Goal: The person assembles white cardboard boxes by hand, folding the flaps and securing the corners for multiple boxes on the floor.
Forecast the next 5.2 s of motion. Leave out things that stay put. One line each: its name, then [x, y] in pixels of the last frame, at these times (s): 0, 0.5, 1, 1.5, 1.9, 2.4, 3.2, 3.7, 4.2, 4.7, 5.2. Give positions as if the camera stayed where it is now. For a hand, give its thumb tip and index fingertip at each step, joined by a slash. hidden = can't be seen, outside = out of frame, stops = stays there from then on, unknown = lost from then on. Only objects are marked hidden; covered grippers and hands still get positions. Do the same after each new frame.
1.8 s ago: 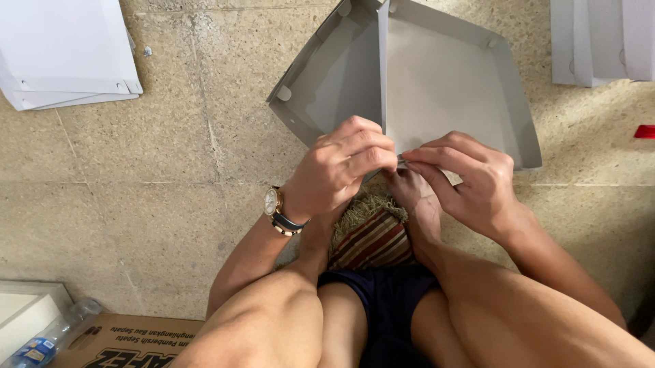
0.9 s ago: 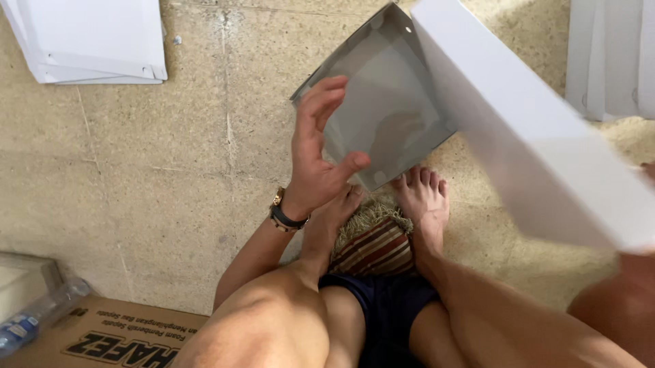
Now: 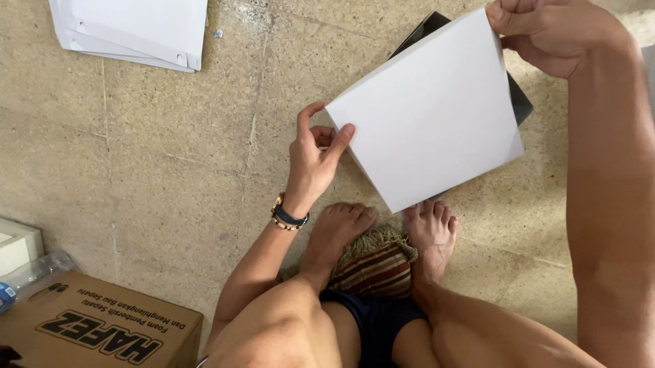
white cardboard box lid: [428, 112] [410, 144] [409, 156] [382, 136] [376, 137] [370, 142] [374, 138] [371, 135] [376, 133] stops
left hand: [350, 132]/[325, 107] [348, 106]/[333, 86] [344, 124]/[329, 111] [310, 116]/[299, 102] [304, 112]/[300, 100] [300, 115]/[298, 100] [330, 188]/[314, 182] [337, 198]/[323, 196] [329, 191]/[320, 184] [332, 193]/[322, 183] [335, 197]/[318, 176]
right hand: [484, 17]/[480, 40] [488, 95]/[480, 105] [492, 94]/[479, 103] [450, 67]/[435, 77] [438, 64]/[427, 77] [432, 71]/[421, 89] [434, 179]/[442, 179] [427, 183]/[441, 178] [439, 187]/[450, 183] [439, 186]/[446, 183] [440, 182]/[445, 180]

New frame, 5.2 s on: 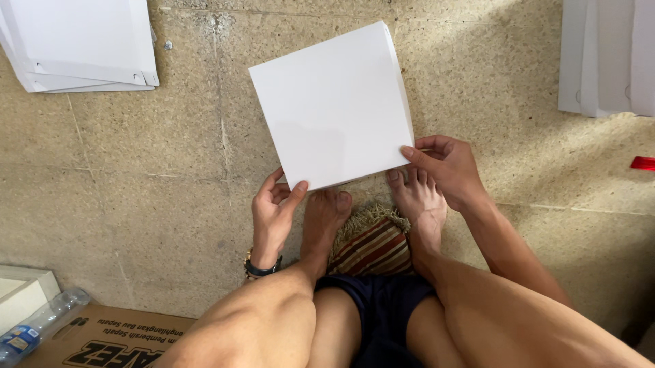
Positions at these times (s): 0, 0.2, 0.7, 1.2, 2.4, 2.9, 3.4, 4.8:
white cardboard box lid: [333, 107] [333, 105] [337, 101] [342, 97] [342, 101] stops
left hand: [304, 182]/[287, 166] [310, 189]/[278, 163] [305, 174]/[276, 157] [292, 168]/[283, 161] [294, 169]/[287, 166] [294, 169]/[287, 166] [293, 169]/[283, 162] [317, 88]/[281, 41]
right hand: [406, 147]/[413, 145] [402, 150]/[411, 147] [398, 153]/[409, 150] [397, 151]/[406, 150] [399, 152]/[408, 150] [400, 153]/[407, 150] [400, 151]/[408, 148] [376, 88]/[406, 29]

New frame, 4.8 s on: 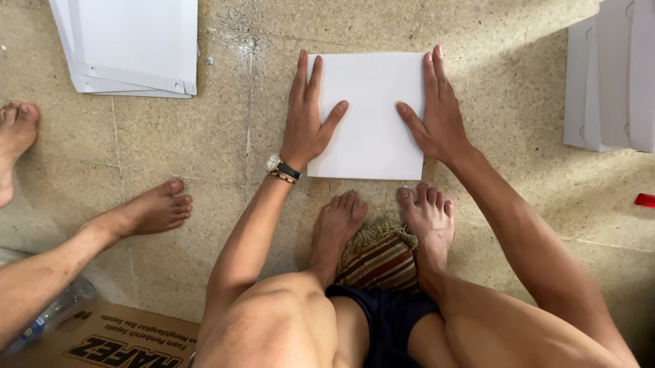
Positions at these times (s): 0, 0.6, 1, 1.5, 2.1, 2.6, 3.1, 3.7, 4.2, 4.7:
white cardboard box lid: [366, 116] [367, 120] [367, 119] [375, 116] [477, 29] [484, 4] outside outside outside outside
left hand: [345, 101]/[317, 57] [331, 113]/[286, 80] [345, 141]/[305, 112] [332, 140]/[305, 113] [327, 148]/[316, 128] [329, 149]/[322, 131] stops
right hand: [399, 104]/[429, 54] [418, 117]/[459, 82] [418, 140]/[424, 122] [424, 159]/[429, 129] [494, 93]/[495, 87] [494, 66]/[506, 61] [508, 59]/[535, 55] [496, 84]/[533, 78] [474, 109]/[506, 87] [457, 96]/[498, 50]

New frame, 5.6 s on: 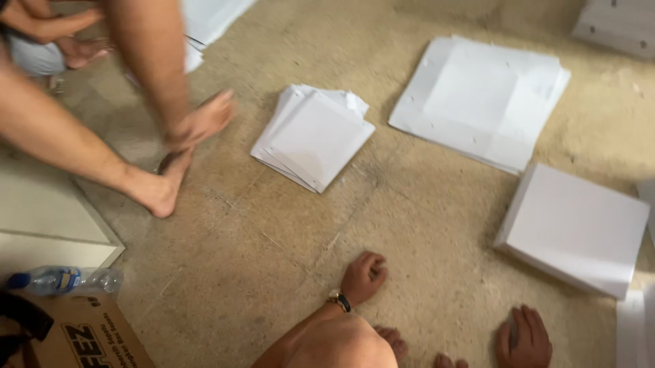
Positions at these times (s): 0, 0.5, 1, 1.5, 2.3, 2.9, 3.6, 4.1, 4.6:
flat white and grey cardboard blank: [318, 140] [318, 140] [318, 140] [318, 140] [318, 140] [325, 130] [392, 167] [441, 278] [444, 272]
left hand: [385, 268]/[384, 262] [391, 280]/[388, 275] [392, 277]/[389, 274] [392, 275]/[391, 272] [345, 189]/[329, 164] [332, 172]/[326, 175] [345, 194]/[345, 207] [380, 287]/[382, 273] [387, 300]/[396, 271]
right hand: [509, 323]/[516, 311] [512, 334]/[520, 321] [513, 331]/[519, 320] [511, 333]/[518, 319] [511, 329]/[518, 316] [513, 329]/[519, 315] [502, 285]/[534, 260] [496, 311]/[494, 295] [470, 316]/[488, 292]

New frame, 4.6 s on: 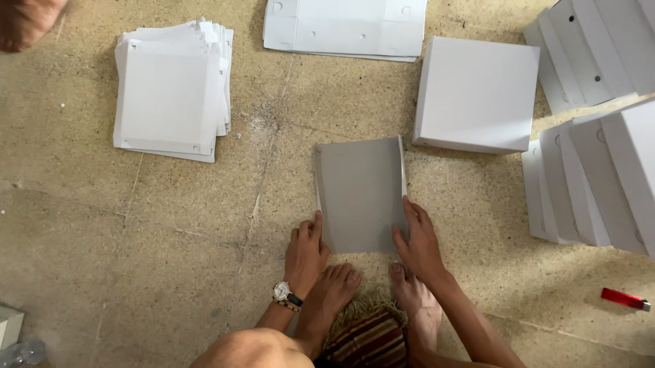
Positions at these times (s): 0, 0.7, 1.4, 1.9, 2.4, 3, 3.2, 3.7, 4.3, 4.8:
flat white and grey cardboard blank: [360, 196] [357, 194] [369, 197] [378, 188] [379, 183] [377, 181] [365, 183] [362, 185] [359, 186] [353, 188]
left hand: [320, 246]/[318, 214] [310, 235]/[303, 218] [333, 261]/[336, 237] [356, 247]/[354, 242] [366, 243]/[365, 239] [371, 246]/[371, 242] [374, 245]/[375, 242] [376, 249]/[377, 244] [375, 247]/[375, 242] [370, 256]/[367, 249]
right hand: [397, 226]/[405, 196] [412, 217]/[417, 196] [368, 256]/[359, 255] [386, 251]/[380, 248] [390, 245]/[386, 253] [377, 248]/[378, 251] [377, 244]/[376, 247] [380, 245]/[377, 248] [378, 247]/[376, 250] [375, 245]/[368, 254]

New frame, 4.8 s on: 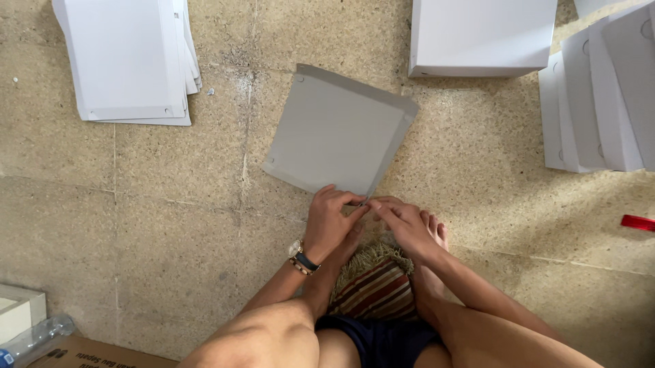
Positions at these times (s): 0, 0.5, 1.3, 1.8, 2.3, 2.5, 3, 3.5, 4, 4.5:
flat white and grey cardboard blank: [341, 134] [321, 144] [311, 148] [309, 150] [303, 156] [304, 156] [307, 158] stops
left hand: [369, 207]/[365, 200] [318, 221]/[314, 216] [391, 170]/[389, 160] [391, 177]/[383, 163] [372, 173]/[376, 164] [374, 175]/[374, 171] [373, 178]/[378, 176] [375, 180]/[378, 176] stops
right hand: [374, 194]/[368, 205] [406, 166]/[409, 158] [378, 181]/[380, 178] [375, 186]/[379, 182] [377, 181]/[379, 174] [377, 183]/[379, 178] [376, 183]/[379, 180] [375, 180]/[376, 180] [378, 184]/[379, 183] [378, 185]/[383, 182]

